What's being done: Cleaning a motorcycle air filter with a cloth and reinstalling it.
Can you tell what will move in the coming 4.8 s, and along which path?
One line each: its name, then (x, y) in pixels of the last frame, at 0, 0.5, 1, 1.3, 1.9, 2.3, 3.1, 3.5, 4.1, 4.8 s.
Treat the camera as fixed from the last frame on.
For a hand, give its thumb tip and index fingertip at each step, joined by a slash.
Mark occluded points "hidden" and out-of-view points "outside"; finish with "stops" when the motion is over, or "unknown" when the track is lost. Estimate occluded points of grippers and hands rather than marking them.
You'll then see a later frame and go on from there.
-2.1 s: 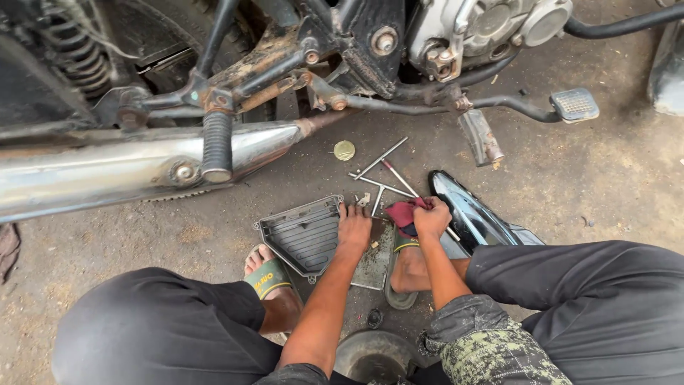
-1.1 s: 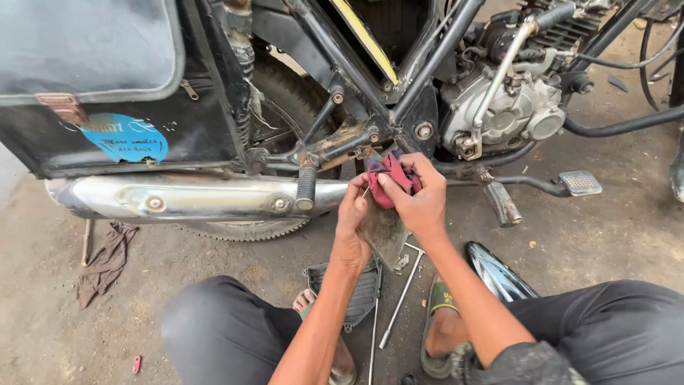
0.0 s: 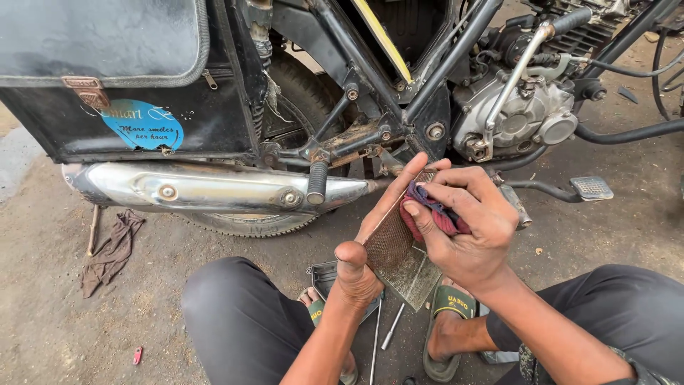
rectangular wire mesh air filter screen: (408, 246) (420, 255) (417, 254) (424, 254) (422, 262) (432, 272) (414, 256) (403, 252) (400, 257) (408, 231)
red and navy cloth: (432, 212) (436, 211) (426, 224) (437, 211) (419, 247) (453, 242) (432, 216) (425, 239) (414, 269) (400, 323)
left hand: (329, 258)/(424, 157) (347, 245)/(422, 155) (357, 242)/(424, 151) (356, 249)/(429, 156) (350, 228)/(447, 158) (363, 228)/(462, 172) (327, 206)/(425, 157) (326, 204)/(431, 162) (355, 227)/(442, 164) (338, 210)/(405, 147)
right hand: (409, 205)/(425, 186) (421, 196)/(426, 184) (404, 212)/(411, 202) (416, 202)/(423, 190) (398, 235)/(400, 221) (433, 238)/(438, 220) (406, 239)/(424, 193) (405, 224)/(413, 194) (407, 220)/(409, 206) (383, 268)/(379, 253)

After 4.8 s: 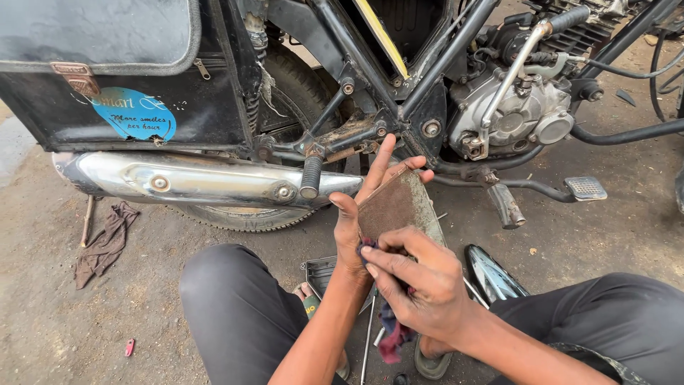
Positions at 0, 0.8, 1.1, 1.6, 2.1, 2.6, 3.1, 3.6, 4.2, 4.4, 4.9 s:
rectangular wire mesh air filter screen: (401, 225) (412, 273) (398, 238) (396, 251) (396, 249) (363, 227) (389, 246) (401, 258) (393, 211) (403, 223) (404, 231)
red and navy cloth: (392, 315) (416, 287) (395, 339) (419, 239) (446, 243) (462, 205) (447, 232) (375, 233) (431, 177) (450, 175) (467, 179)
left hand: (331, 202)/(399, 141) (345, 199)/(431, 156) (329, 187)/(406, 142) (332, 221)/(412, 157) (317, 202)/(400, 142) (242, 187)/(331, 115) (309, 194)/(384, 141) (342, 194)/(394, 157) (324, 173)/(339, 149) (325, 189)/(387, 147) (321, 227)/(397, 136)
right hand: (376, 261)/(372, 247) (389, 225)/(389, 213) (371, 297)/(367, 285) (415, 189)/(406, 172) (438, 190)/(425, 176) (473, 180)/(472, 165) (378, 245)/(358, 223) (387, 226)/(384, 205) (423, 209)/(418, 178) (444, 197)/(449, 175) (470, 161)/(477, 157)

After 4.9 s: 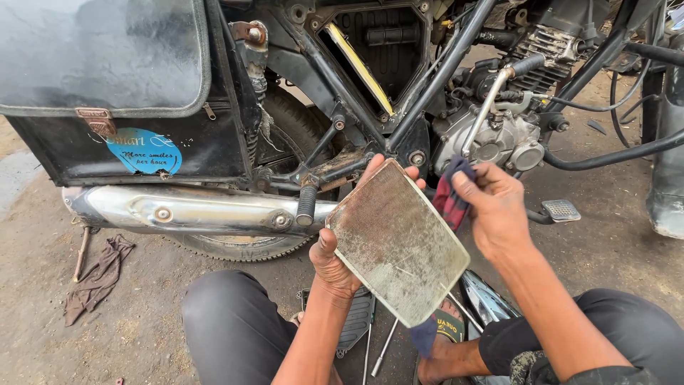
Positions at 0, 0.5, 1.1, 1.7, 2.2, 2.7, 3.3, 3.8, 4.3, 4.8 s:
rectangular wire mesh air filter screen: (397, 243) (402, 329) (393, 315) (384, 294) (395, 306) (406, 302) (401, 242) (385, 245) (395, 265) (400, 259)
red and navy cloth: (452, 198) (439, 211) (432, 242) (437, 237) (431, 244) (447, 232) (423, 187) (389, 194) (461, 237) (396, 215)
left hand: (324, 237)/(387, 160) (426, 238)/(415, 215) (397, 320)/(392, 308) (391, 302)/(376, 267) (388, 303)/(384, 267) (403, 264)/(396, 263) (387, 204)/(395, 181) (368, 188)/(375, 153) (367, 196)/(398, 144) (366, 200)/(395, 141)
right hand: (454, 182)/(459, 179) (451, 170)/(454, 175) (421, 190)/(423, 198) (426, 192)/(425, 193) (419, 202)/(419, 203) (439, 182)/(442, 192) (418, 180)/(419, 169) (378, 195)/(380, 182) (388, 205)/(387, 190) (407, 199)/(404, 186)

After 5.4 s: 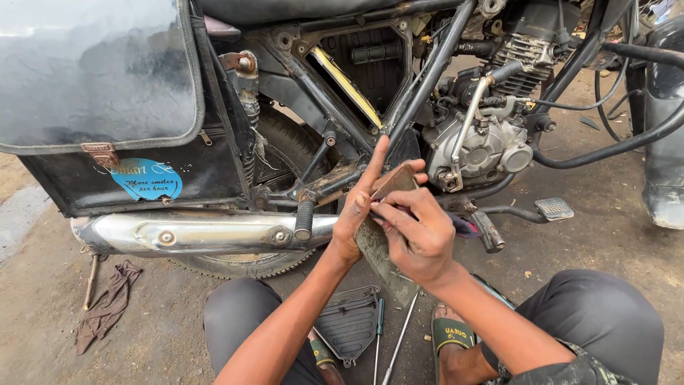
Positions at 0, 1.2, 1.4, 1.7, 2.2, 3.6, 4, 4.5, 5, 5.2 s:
rectangular wire mesh air filter screen: (387, 241) (409, 229) (409, 229) (406, 228) (397, 231) (386, 259) (388, 260) (395, 265) (387, 257) (388, 251)
red and navy cloth: (462, 226) (435, 182) (437, 200) (433, 200) (432, 235) (413, 272) (413, 257) (426, 261) (415, 276) (414, 269)
left hand: (360, 194)/(385, 138) (405, 239)/(415, 165) (405, 240)/(417, 166) (392, 228)/(407, 159) (378, 210)/(409, 160) (348, 215)/(420, 173) (369, 227)/(417, 198) (365, 221)/(411, 179) (354, 211)/(415, 165) (359, 211)/(411, 161)
right hand: (379, 216)/(380, 200) (431, 179)/(436, 158) (432, 183)/(432, 167) (427, 183)/(428, 170) (415, 179)/(416, 168) (387, 217)/(387, 202) (400, 216)/(403, 201) (396, 218)/(396, 207) (385, 214)/(385, 202) (393, 200)/(394, 190)

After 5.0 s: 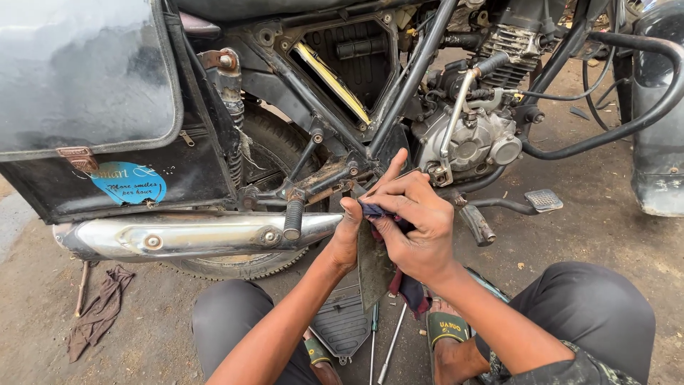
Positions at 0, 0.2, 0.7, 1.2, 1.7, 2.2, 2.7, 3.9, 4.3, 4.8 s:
rectangular wire mesh air filter screen: (375, 255) (377, 248) (380, 241) (382, 236) (381, 240) (376, 235) (379, 238) (380, 239) (380, 239) (390, 231)
red and navy cloth: (404, 273) (403, 266) (405, 255) (411, 227) (411, 236) (403, 250) (406, 247) (397, 213) (401, 242) (429, 232)
left hand: (338, 208)/(403, 157) (343, 209)/(399, 154) (345, 212)/(398, 152) (335, 209)/(398, 154) (347, 216)/(401, 162) (343, 214)/(397, 154) (361, 223)/(401, 161) (369, 206)/(394, 165) (370, 209)/(394, 162) (372, 216)/(397, 159)
right hand: (372, 210)/(371, 198) (380, 195)/(380, 185) (384, 191)/(386, 184) (397, 180)/(405, 171) (392, 190)/(392, 176) (388, 198)/(386, 181) (394, 187)/(395, 177) (387, 187)/(388, 180) (391, 183)/(392, 176) (431, 149)/(432, 144)

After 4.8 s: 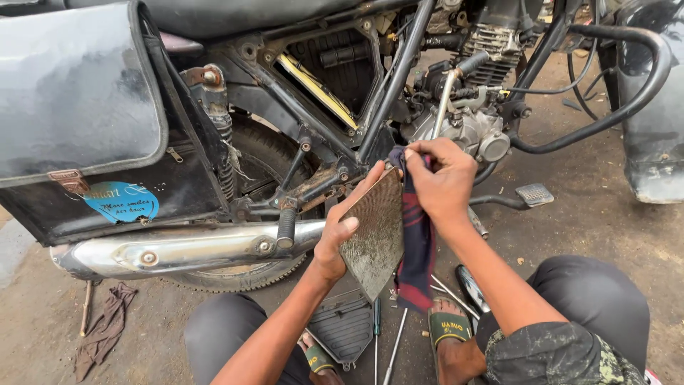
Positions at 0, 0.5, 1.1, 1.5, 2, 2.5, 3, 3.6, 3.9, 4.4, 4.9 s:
rectangular wire mesh air filter screen: (373, 232) (373, 238) (377, 240) (384, 244) (371, 243) (306, 257) (289, 265) (289, 270) (293, 270) (298, 269) (300, 269)
red and navy cloth: (415, 230) (419, 189) (426, 184) (422, 188) (417, 203) (376, 279) (379, 235) (368, 279) (374, 263) (373, 277) (374, 263)
left hand: (352, 218)/(377, 161) (321, 198)/(367, 157) (337, 211)/(380, 163) (344, 208)/(393, 169) (331, 188)/(365, 170) (297, 171)/(333, 170) (290, 157)/(308, 193) (302, 161)/(315, 198) (305, 163)/(317, 200) (311, 164)/(322, 199) (313, 166)/(324, 200)
right hand: (411, 148)/(412, 144) (394, 183)/(399, 177) (396, 177)/(418, 172) (420, 149)/(436, 158) (396, 191)/(397, 169) (361, 215)/(366, 205) (367, 215)/(367, 204) (360, 233)/(356, 227) (356, 229)/(356, 222) (360, 227)/(359, 220) (364, 227)/(363, 221)

